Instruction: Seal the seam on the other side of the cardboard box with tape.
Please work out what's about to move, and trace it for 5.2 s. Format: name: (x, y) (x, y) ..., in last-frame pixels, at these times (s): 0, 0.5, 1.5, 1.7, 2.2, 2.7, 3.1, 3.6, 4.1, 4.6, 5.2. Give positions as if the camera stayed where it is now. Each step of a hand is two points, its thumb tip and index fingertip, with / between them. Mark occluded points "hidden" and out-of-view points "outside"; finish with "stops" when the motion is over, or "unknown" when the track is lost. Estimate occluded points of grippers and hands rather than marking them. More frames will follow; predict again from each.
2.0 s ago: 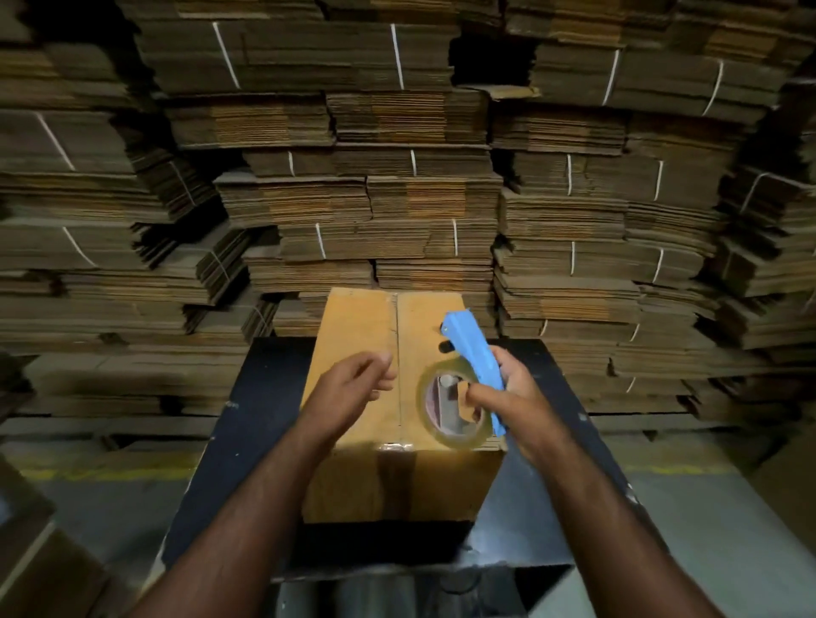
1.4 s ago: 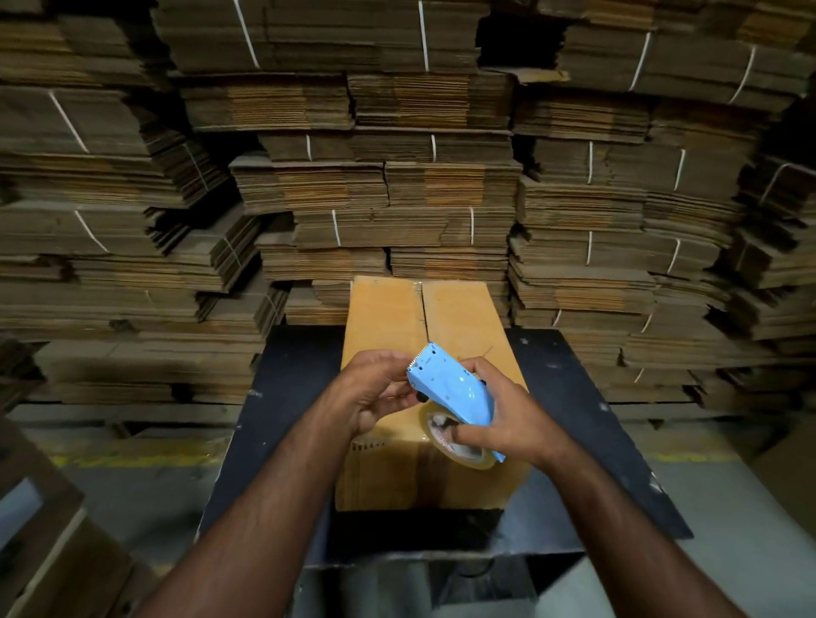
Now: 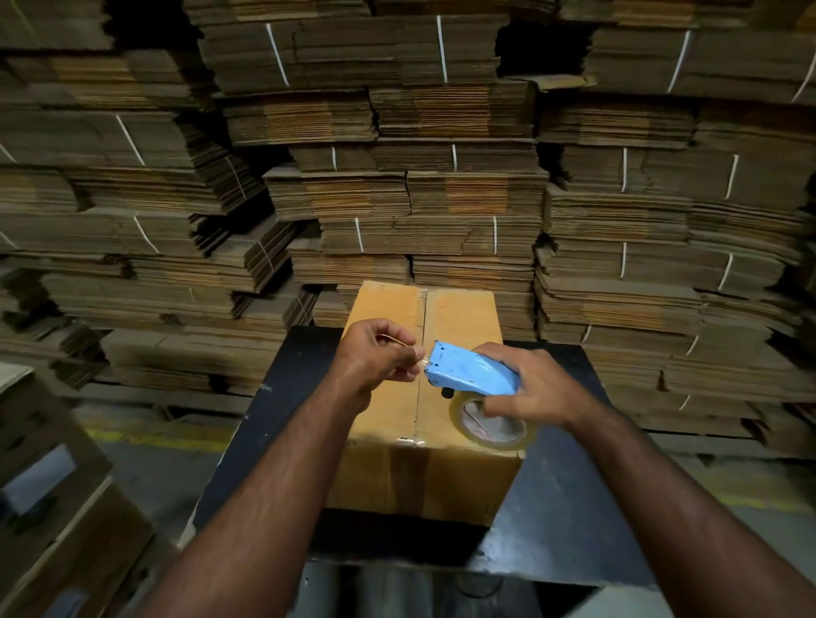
blue tape dispenser with tape roll: (479, 385) (443, 387) (433, 392) (416, 392) (382, 395) (399, 411) (384, 416) (376, 420) (375, 421) (385, 418) (432, 423)
left hand: (418, 355)/(408, 344) (388, 384)/(375, 377) (372, 366)/(367, 365) (355, 379)/(321, 357) (325, 373)/(324, 380) (301, 399)/(290, 407) (302, 416)/(294, 423) (295, 438)/(282, 421) (319, 459)/(304, 405) (333, 445)/(332, 414) (355, 452)/(348, 404)
right hand: (479, 409)/(465, 364) (443, 413)/(432, 359) (433, 421)/(425, 358) (416, 421)/(408, 362) (382, 425)/(375, 363) (398, 430)/(385, 387) (384, 434)/(378, 405) (372, 437)/(367, 406) (370, 440)/(360, 396) (386, 436)/(369, 401) (432, 436)/(416, 402)

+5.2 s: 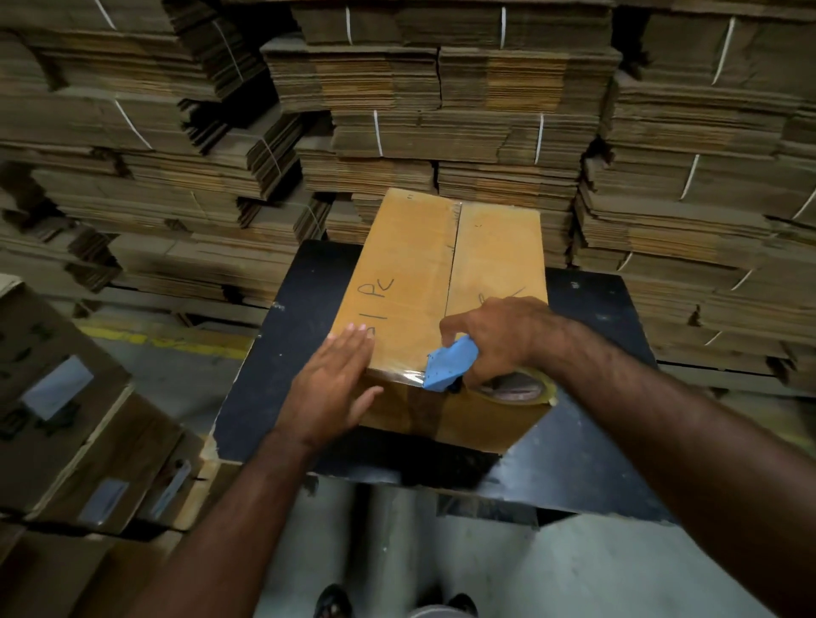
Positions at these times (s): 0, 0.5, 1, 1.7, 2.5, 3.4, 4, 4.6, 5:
blue tape dispenser with tape roll: (464, 367) (472, 362) (502, 375) (561, 388) (589, 401) (610, 415) (581, 416) (609, 441) (626, 446)
left hand: (375, 388)/(368, 337) (402, 386)/(405, 349) (429, 404)/(429, 354) (441, 403)/(453, 361) (464, 425)/(493, 371) (523, 437)/(538, 387) (533, 425)/(547, 388) (532, 427)/(547, 385) (522, 430)/(546, 383)
right hand: (463, 381)/(446, 342) (481, 379)/(460, 337) (512, 394)/(492, 354) (574, 411)/(550, 364) (609, 424)/(583, 372) (634, 437)/(609, 379) (606, 427)/(590, 386) (604, 431)/(627, 415) (607, 454)/(628, 419)

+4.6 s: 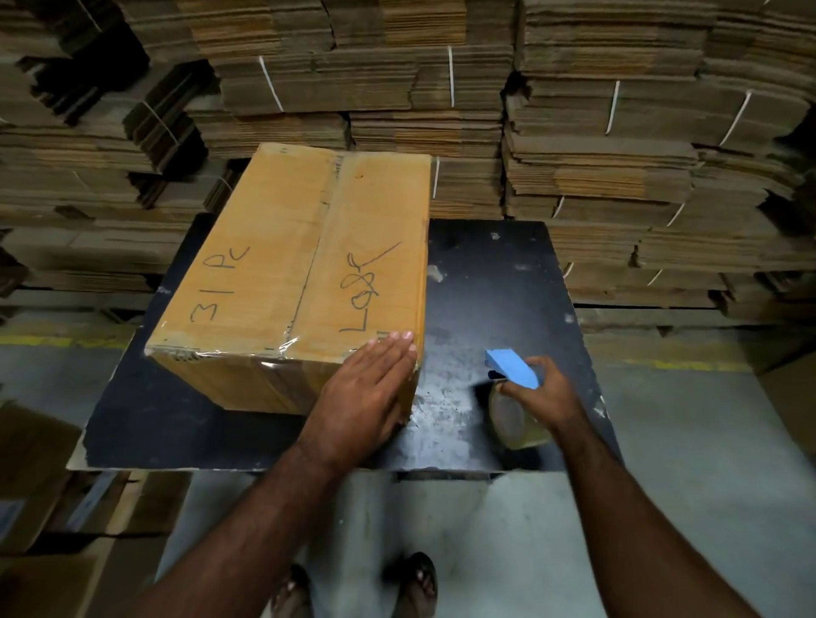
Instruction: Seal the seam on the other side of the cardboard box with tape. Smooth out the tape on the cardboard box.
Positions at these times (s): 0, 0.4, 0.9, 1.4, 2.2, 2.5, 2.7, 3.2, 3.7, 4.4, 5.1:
blue tape dispenser with tape roll: (516, 395) (538, 398) (526, 391) (536, 404) stops
left hand: (391, 396)/(410, 348) (387, 400)/(409, 346) (395, 399)/(411, 346) (208, 327)/(211, 296) (151, 344)/(151, 367) (159, 350)/(160, 365) (146, 344)/(146, 355) (128, 347)/(132, 325) (140, 343)/(168, 301) (198, 354)/(215, 316) (241, 352)/(254, 318)
right hand: (497, 387)/(524, 367) (508, 410)/(529, 372) (499, 392)/(513, 367) (275, 327)/(286, 301) (139, 335)/(171, 302) (139, 334)/(168, 294) (130, 340)/(176, 304) (120, 355)/(181, 308) (178, 343)/(224, 306) (231, 355)/(262, 313) (263, 340)/(297, 305)

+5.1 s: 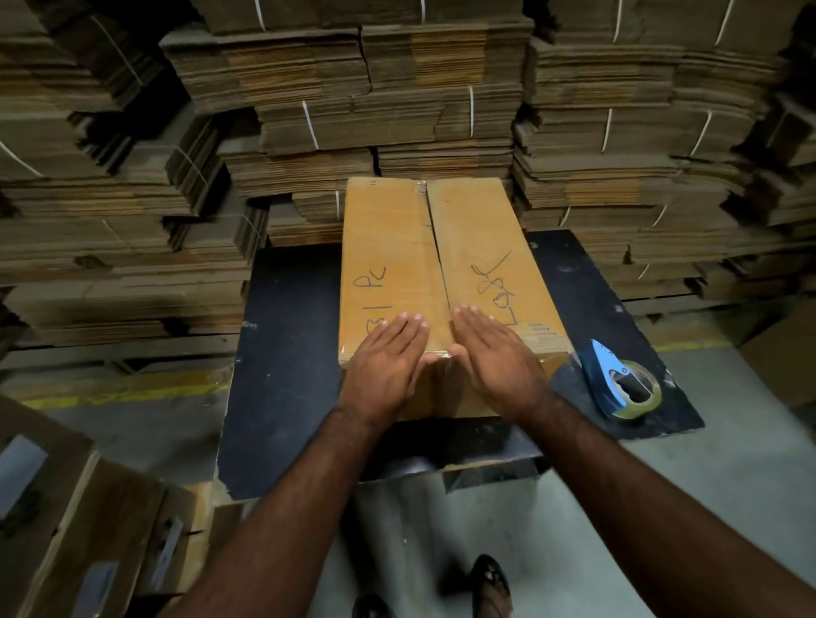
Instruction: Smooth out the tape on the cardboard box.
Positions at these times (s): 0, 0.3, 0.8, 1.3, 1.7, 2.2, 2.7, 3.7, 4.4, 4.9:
left hand: (429, 356)/(421, 328) (421, 368)/(431, 335) (445, 352)/(437, 328) (473, 350)/(460, 324) (481, 356)/(475, 324) (491, 351)/(484, 318) (517, 349)/(489, 312) (526, 359)/(532, 318) (541, 367)/(557, 327) (577, 354)/(560, 332)
right hand: (450, 343)/(456, 312) (450, 365)/(458, 329) (476, 345)/(477, 310) (495, 340)/(495, 309) (502, 348)/(498, 312) (520, 344)/(513, 320) (538, 342)/(527, 311) (569, 353)/(553, 323) (589, 336)/(569, 351) (574, 335)/(571, 348)

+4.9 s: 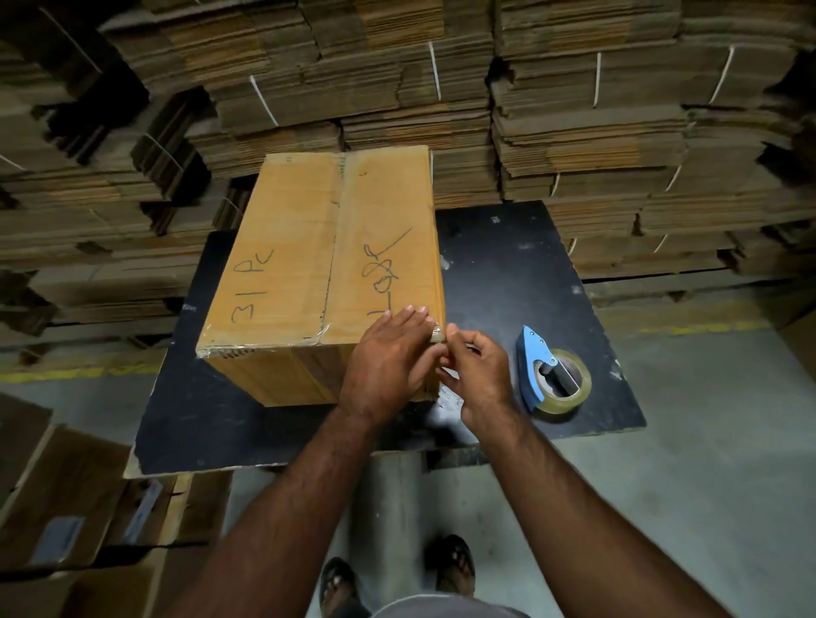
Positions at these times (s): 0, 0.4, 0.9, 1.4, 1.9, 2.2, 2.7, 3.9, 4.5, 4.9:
brown cardboard box with handwriting: (331, 276) (331, 276) (331, 276) (331, 276) (331, 276) (331, 276) (331, 276) (331, 276) (330, 285) (336, 306)
left hand: (437, 347)/(431, 322) (421, 357)/(428, 320) (398, 340)/(402, 308) (373, 360)/(394, 315) (371, 346)/(397, 298) (381, 340)/(396, 306) (398, 344)/(395, 313) (321, 373)/(334, 309) (229, 306)/(227, 305) (223, 277)/(213, 281)
right hand: (446, 325)/(443, 339) (475, 317)/(467, 308) (445, 299)/(439, 300) (430, 351)/(456, 329) (455, 307)/(468, 304) (439, 295)/(433, 300) (419, 320)/(447, 298) (391, 347)/(388, 301) (389, 291)/(423, 278) (395, 288)/(428, 275)

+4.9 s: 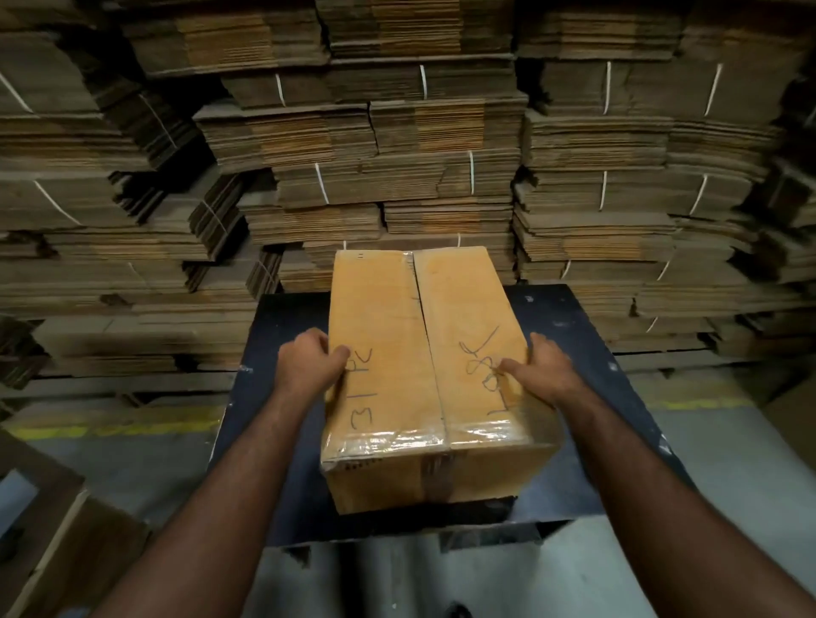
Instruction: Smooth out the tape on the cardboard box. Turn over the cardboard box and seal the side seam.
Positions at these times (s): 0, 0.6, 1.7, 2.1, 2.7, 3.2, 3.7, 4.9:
brown cardboard box with handwriting: (431, 376) (405, 345) (427, 336) (452, 309) (438, 362) (431, 362) (430, 352) (430, 352)
left hand: (346, 346)/(332, 349) (411, 257)/(364, 263) (409, 363)/(336, 336) (387, 296)/(378, 291) (408, 439)/(345, 381) (380, 438)/(371, 393) (420, 417)/(407, 384) (425, 418)/(408, 386)
right hand: (497, 362)/(520, 351) (469, 364)/(474, 368) (417, 275)/(431, 249) (501, 286)/(516, 261) (507, 442)/(524, 363) (522, 422)/(519, 389) (595, 394)/(583, 393) (638, 424)/(619, 438)

